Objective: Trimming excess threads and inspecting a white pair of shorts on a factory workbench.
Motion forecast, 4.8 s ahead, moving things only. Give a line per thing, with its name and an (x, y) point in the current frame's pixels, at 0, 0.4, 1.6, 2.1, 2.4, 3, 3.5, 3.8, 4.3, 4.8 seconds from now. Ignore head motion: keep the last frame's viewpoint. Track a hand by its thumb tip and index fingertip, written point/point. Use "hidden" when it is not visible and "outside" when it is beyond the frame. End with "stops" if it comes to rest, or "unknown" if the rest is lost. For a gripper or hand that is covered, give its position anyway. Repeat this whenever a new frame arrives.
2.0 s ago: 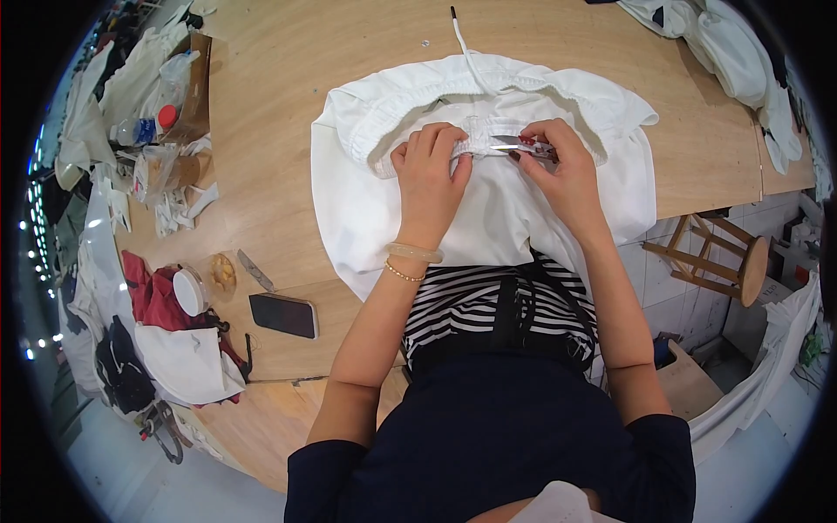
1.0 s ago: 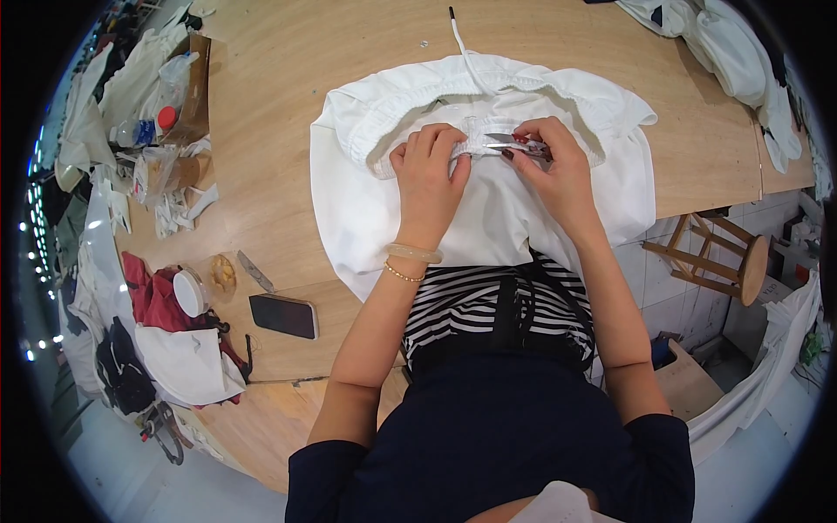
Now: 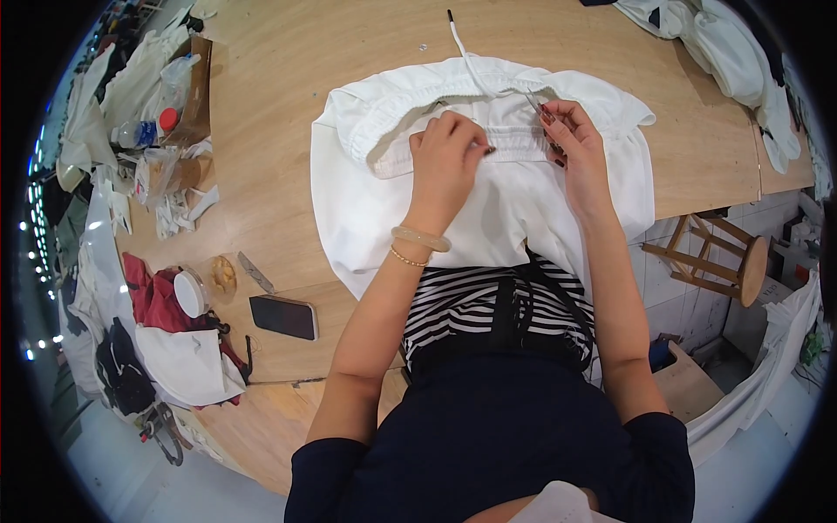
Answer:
metal thread snips: (543, 115) (542, 114) hidden (539, 114) (543, 113) (534, 153) (525, 152) (522, 153) stops

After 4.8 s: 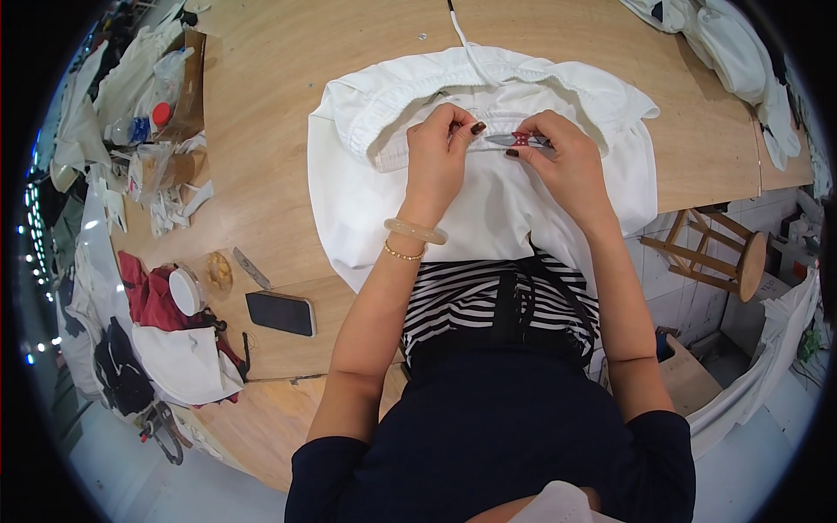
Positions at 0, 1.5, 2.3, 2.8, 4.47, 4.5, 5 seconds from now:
metal thread snips: (521, 140) (537, 124) (514, 141) (506, 140) (541, 115) stops
left hand: (473, 127)/(470, 131) (469, 146)/(462, 136) (463, 131)/(464, 127) (463, 132)/(464, 127) (542, 254)/(562, 227) (542, 268)/(566, 245) (499, 184)/(501, 178)
right hand: (519, 149)/(528, 137) (531, 137)/(539, 120) (508, 148)/(520, 140) (498, 147)/(514, 143) (550, 108)/(543, 118) stops

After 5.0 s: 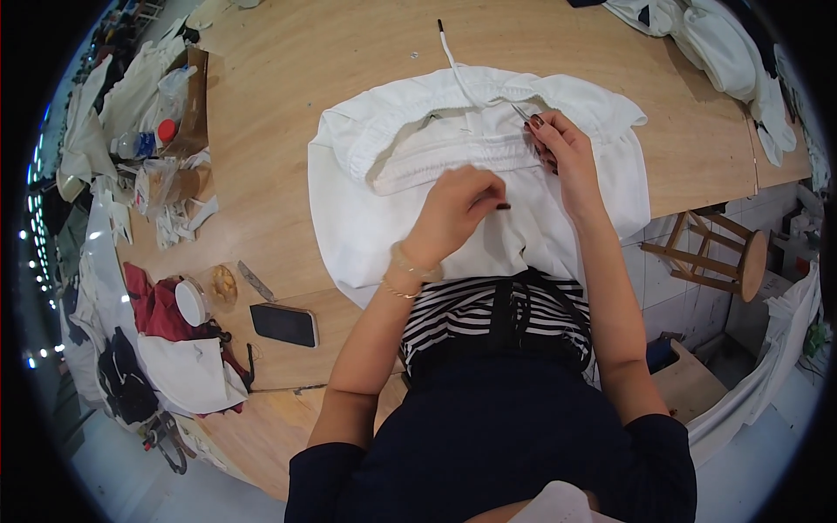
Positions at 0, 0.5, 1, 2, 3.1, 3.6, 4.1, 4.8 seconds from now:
white drawstring shorts: (481, 191) (484, 190) (480, 189) (478, 189) (467, 186) (453, 192) (481, 132) (481, 132)
metal thread snips: (531, 123) (531, 122) (531, 123) (530, 120) (474, 147) (504, 134) (533, 63) (514, 17)
left hand: (492, 197)/(493, 191) (491, 154)/(480, 141) (465, 153)/(458, 140) (440, 138)/(440, 139) (437, 146)/(446, 148) (463, 148)/(461, 150) (469, 161)/(462, 151) (419, 158)/(416, 114)
right hand: (536, 122)/(532, 130) (535, 123)/(531, 130) (535, 124)/(530, 129) (536, 120)/(531, 129) (487, 156)/(500, 148) (510, 136)/(517, 124) (540, 71)/(537, 54) (615, 112)/(627, 100)

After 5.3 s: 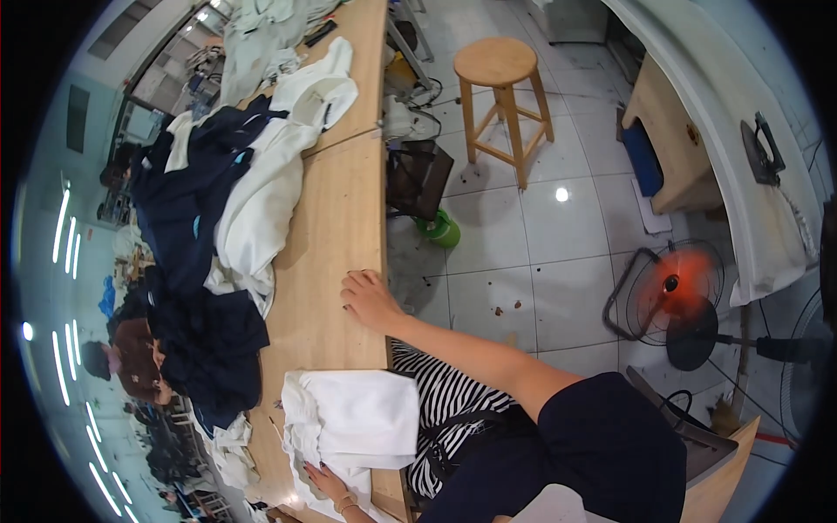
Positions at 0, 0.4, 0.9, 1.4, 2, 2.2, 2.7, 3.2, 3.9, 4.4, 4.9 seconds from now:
brown patterned zip bag: (417, 180) (417, 180) (417, 180) (434, 173) (447, 173) (430, 180) (299, 305) (318, 295) (314, 289) (306, 298) (305, 313)
left hand: (322, 466)/(305, 461) (317, 482)/(305, 478) (307, 471)/(291, 460) (361, 447)/(347, 429) (357, 445)/(346, 431) (356, 389)/(348, 370) (316, 300)/(302, 281) (284, 360)/(274, 350) (328, 334)/(322, 327) (337, 328)/(333, 323) (249, 317)/(246, 306)
right hand: (348, 309)/(347, 300) (342, 308)/(341, 304) (353, 294)/(349, 289) (394, 171)/(401, 159) (423, 130)/(421, 134) (378, 134)/(374, 143) (280, 250)/(269, 257) (423, 253)/(445, 261) (364, 328)/(371, 330) (366, 303)/(373, 300) (334, 272)/(342, 261)

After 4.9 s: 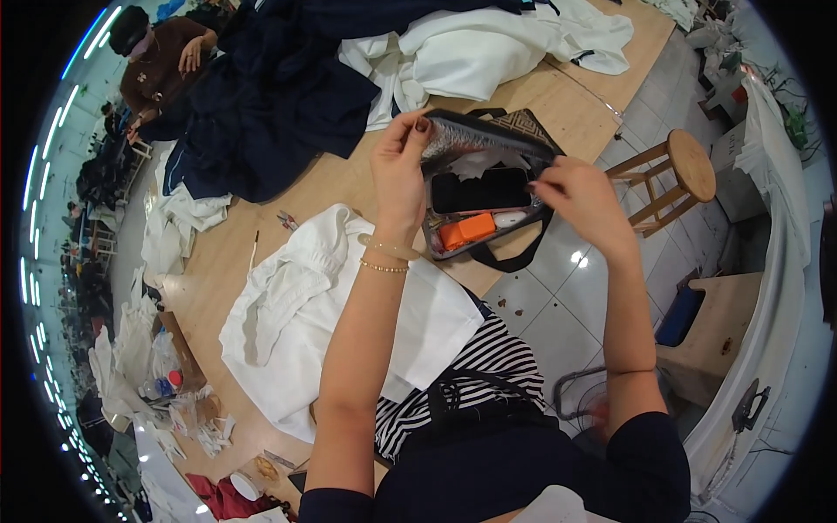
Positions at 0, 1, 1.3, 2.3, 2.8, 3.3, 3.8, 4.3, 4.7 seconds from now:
white tissue: (473, 163) (473, 163) (501, 178) (474, 209) (446, 205) (416, 235) (424, 185) (298, 186) (365, 295)
white tissue: hidden hidden hidden hidden hidden hidden (493, 200) (443, 168) hidden
left hand: (424, 126)/(431, 113) (474, 185)/(459, 179) (484, 179)/(465, 164) (450, 192)/(456, 192) (378, 208)/(379, 206) (343, 221)/(340, 222) (363, 164)/(359, 165) (221, 196)/(214, 191) (353, 278)/(362, 274)
right hand: (544, 186)/(552, 184) (532, 170)/(514, 160) (536, 163)/(520, 148) (487, 203)/(483, 171) (512, 180)/(513, 172) (494, 196)/(488, 177) (479, 173)/(453, 153) (486, 155)/(471, 142) (497, 186)/(491, 166)

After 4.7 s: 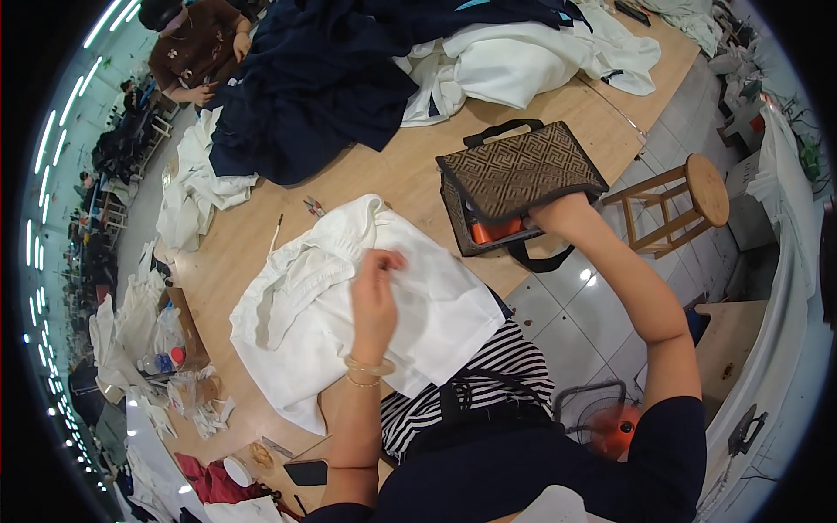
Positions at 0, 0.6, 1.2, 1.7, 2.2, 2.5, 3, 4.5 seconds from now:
brown patterned zip bag: (519, 186) (528, 181) (517, 184) (502, 171) (518, 181) (521, 183) (516, 181) (637, 270)
white tissue: (399, 288) (465, 407) hidden hidden (533, 208) (539, 216) (424, 226) (479, 265)
left hand: (384, 267)/(394, 263) (476, 416)/(482, 406) (593, 176)/(599, 168) (552, 120)/(552, 121) (565, 198)/(571, 192) (572, 198)/(574, 194) (445, 181)/(437, 162) (523, 232)/(515, 186)
right hand: (530, 193)/(525, 173) (638, 216)/(620, 199) (600, 194)/(596, 188) (545, 224)/(551, 225) (581, 233)/(586, 232) (532, 260)/(539, 259) (602, 192)/(595, 188) (657, 207)/(660, 196)

